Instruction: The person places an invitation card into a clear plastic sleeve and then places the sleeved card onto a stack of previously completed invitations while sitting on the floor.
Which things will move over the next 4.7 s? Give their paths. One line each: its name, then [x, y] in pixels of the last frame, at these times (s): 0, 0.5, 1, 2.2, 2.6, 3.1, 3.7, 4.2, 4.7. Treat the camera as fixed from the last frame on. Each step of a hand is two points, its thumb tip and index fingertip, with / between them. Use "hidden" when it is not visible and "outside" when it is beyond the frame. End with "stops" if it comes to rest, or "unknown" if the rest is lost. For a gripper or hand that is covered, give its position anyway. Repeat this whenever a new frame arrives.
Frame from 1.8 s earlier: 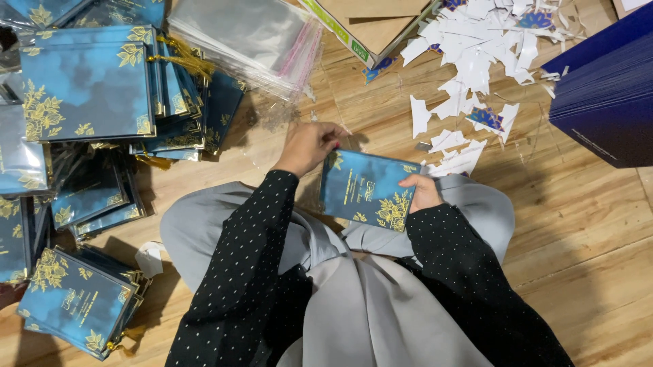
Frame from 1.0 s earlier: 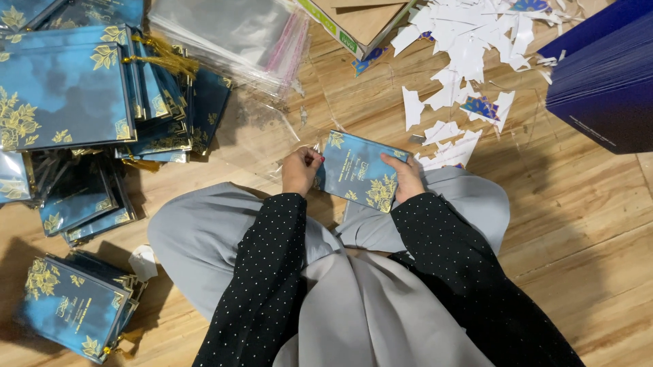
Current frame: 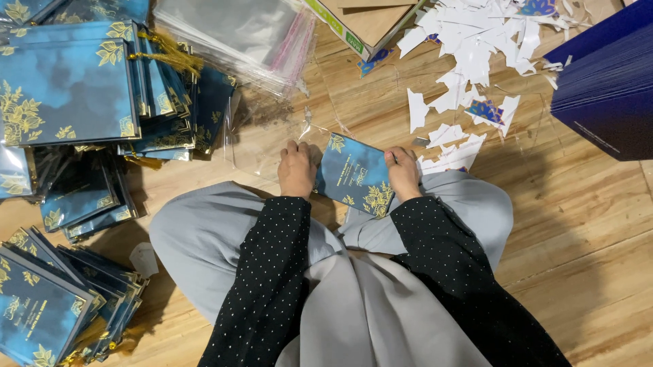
blue invitation booklet with gold leaves: [356, 174] [352, 176] [352, 167] [349, 175] [351, 174] [349, 181] [353, 181] [349, 185] [346, 186]
clear plastic sleeve: [270, 146] [273, 140] [270, 135] [270, 140] [275, 133] [276, 134] [272, 135] [267, 137] [267, 137]
left hand: [311, 166]/[305, 152] [311, 155]/[306, 148] [309, 150]/[304, 150] [312, 137]/[310, 135] [324, 131]/[320, 130] [325, 137]/[326, 134] [325, 133]/[324, 131] [323, 137]/[326, 132] [327, 143]/[323, 140]
right hand: [388, 155]/[385, 156] [375, 158]/[375, 157] [383, 155]/[380, 156] [367, 163]/[367, 148] [370, 162]/[369, 149] [366, 170]/[365, 158] [456, 45]/[456, 41] [565, 3]/[558, 2] [355, 159]/[359, 156]

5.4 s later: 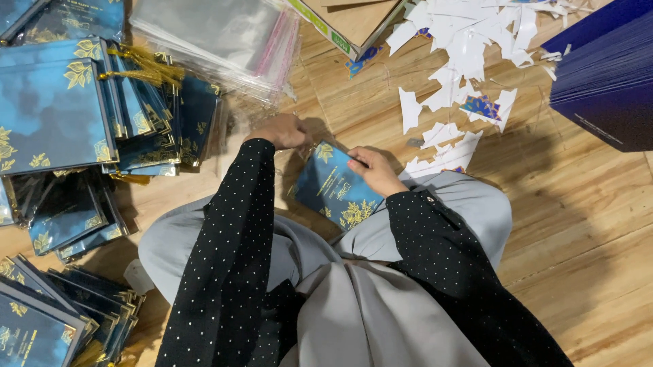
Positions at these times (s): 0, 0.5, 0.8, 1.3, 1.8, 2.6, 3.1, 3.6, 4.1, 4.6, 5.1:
blue invitation booklet with gold leaves: [338, 187] [333, 190] [331, 191] [335, 185] [357, 175] [332, 202] [348, 180] [346, 177] [374, 159] [376, 162] [366, 165]
left hand: [305, 146]/[308, 142] [302, 144]/[305, 144] [293, 141]/[299, 139] [301, 136]/[305, 125] [302, 172]/[281, 158] [322, 186]/[317, 172] [334, 158]/[330, 158] [333, 157]/[330, 150] [304, 139]/[288, 141] [318, 163]/[307, 162] [318, 154]/[304, 156]
right hand: [348, 165]/[346, 159] [342, 169]/[338, 162] [341, 171]/[337, 163] [345, 165]/[342, 158] [366, 159]/[369, 154] [358, 189]/[355, 166] [377, 149]/[383, 134] [374, 153]/[375, 131] [411, 139]/[410, 133] [408, 137]/[409, 135] [388, 133]/[391, 125]

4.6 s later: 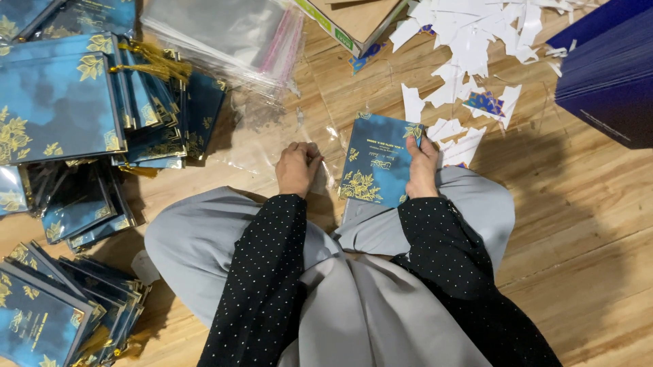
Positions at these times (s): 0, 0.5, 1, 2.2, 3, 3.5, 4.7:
blue invitation booklet with gold leaves: [381, 160] [369, 161] [370, 162] [362, 170] [357, 176] [360, 178] [353, 178]
clear plastic sleeve: [270, 146] [267, 147] [271, 147] [280, 130] [287, 132] [290, 125] [291, 122]
left hand: [322, 159]/[311, 157] [322, 150]/[309, 152] [317, 161]/[317, 161] [331, 162]/[329, 162] [333, 170]/[329, 168] [328, 167]/[328, 166] [308, 145]/[312, 140]
right hand: [413, 134]/[414, 133] [391, 129]/[395, 122] [387, 132]/[390, 121] [376, 137]/[377, 131] [367, 142]/[368, 132] stops

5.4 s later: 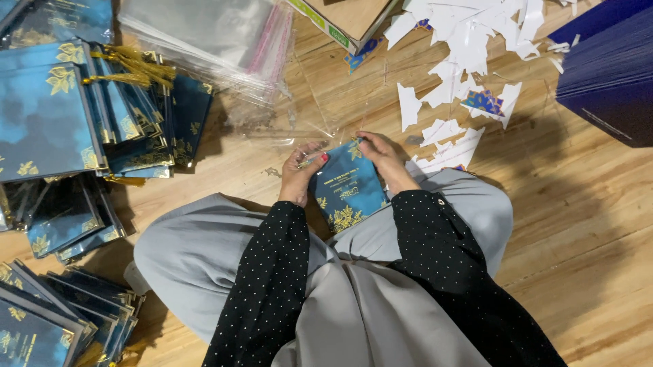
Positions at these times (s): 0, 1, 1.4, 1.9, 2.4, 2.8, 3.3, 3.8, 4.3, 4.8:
clear plastic sleeve: [291, 120] [296, 122] [302, 120] [327, 110] [329, 111] [333, 108] [338, 106] stops
left hand: [324, 157]/[312, 145] [331, 165]/[323, 151] [333, 166]/[325, 151] [320, 157]/[316, 150] [305, 143]/[312, 137] [330, 157]/[324, 139] [333, 162]/[324, 143] [319, 153]/[320, 141] [324, 161]/[322, 144] [324, 162]/[321, 145]
right hand: [362, 142]/[359, 132] [376, 127]/[360, 127] [366, 127]/[359, 128] [372, 130]/[375, 128] [371, 150]/[376, 131] [387, 129]/[375, 133] [383, 132]/[383, 135] [384, 144]/[384, 144] [384, 141]/[382, 134] [388, 147]/[389, 145]

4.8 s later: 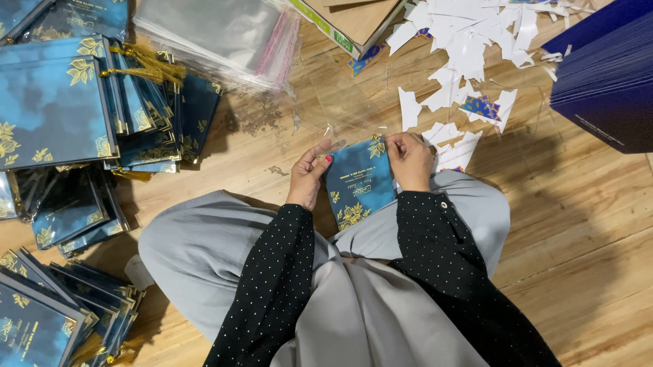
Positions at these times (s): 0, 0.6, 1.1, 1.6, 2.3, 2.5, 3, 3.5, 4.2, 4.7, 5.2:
blue invitation booklet with gold leaves: [360, 182] [362, 183] [357, 181] [358, 179] [360, 176] [362, 182] [363, 185] [358, 183] [352, 165] [349, 216] [363, 154]
clear plastic sleeve: [346, 104] [349, 107] [341, 107] [329, 106] [352, 104] [356, 108] [357, 102] [341, 108] [343, 111] [355, 167] [358, 184]
left hand: [328, 159]/[325, 143] [331, 158]/[330, 142] [334, 167]/[331, 160] [335, 165]/[326, 173] [331, 165]/[336, 163] [339, 168]/[335, 159] [331, 175]/[330, 169] [335, 180]/[323, 178] [319, 145]/[320, 153] [320, 175]/[318, 180] [328, 207]/[323, 164]
right hand: [390, 146]/[391, 145] [392, 150]/[389, 147] [391, 163]/[388, 159] [373, 176]/[376, 160] [382, 153]/[384, 145] [382, 159]/[385, 154] [385, 173]/[389, 169] [376, 189]/[376, 176] [371, 170]/[371, 166] [392, 182]/[405, 136] [367, 177]/[371, 166]

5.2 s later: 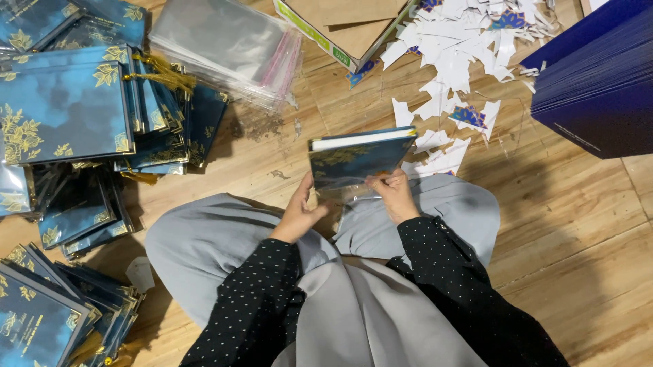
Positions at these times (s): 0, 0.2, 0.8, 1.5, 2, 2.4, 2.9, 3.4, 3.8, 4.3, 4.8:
blue invitation booklet with gold leaves: [361, 159] [362, 161] [363, 149] [355, 173] [351, 178] [343, 180] [341, 187] [346, 204] [354, 210] [349, 203] [332, 190]
clear plastic sleeve: [357, 188] [358, 187] [360, 176] [355, 182] [351, 186] [343, 189] [341, 196] [346, 208] [354, 213] [349, 206] [332, 190]
left hand: [330, 209]/[324, 168] [329, 185]/[330, 169] [323, 166]/[331, 151] [312, 158]/[325, 152] [315, 169]/[318, 153] [307, 178]/[316, 165] [342, 191]/[322, 172] [338, 216]/[341, 204] [335, 222]/[335, 213] [329, 208]/[325, 208] [275, 187]/[258, 193]
right hand: [365, 181]/[370, 172] [384, 172]/[377, 154] [424, 160]/[403, 129] [398, 145]/[388, 143] [380, 160]/[378, 152] [352, 195]/[352, 183] [353, 190]/[353, 193] [358, 200]/[357, 200] [370, 211]/[369, 201] [377, 194]/[375, 193] [366, 189]/[359, 181]

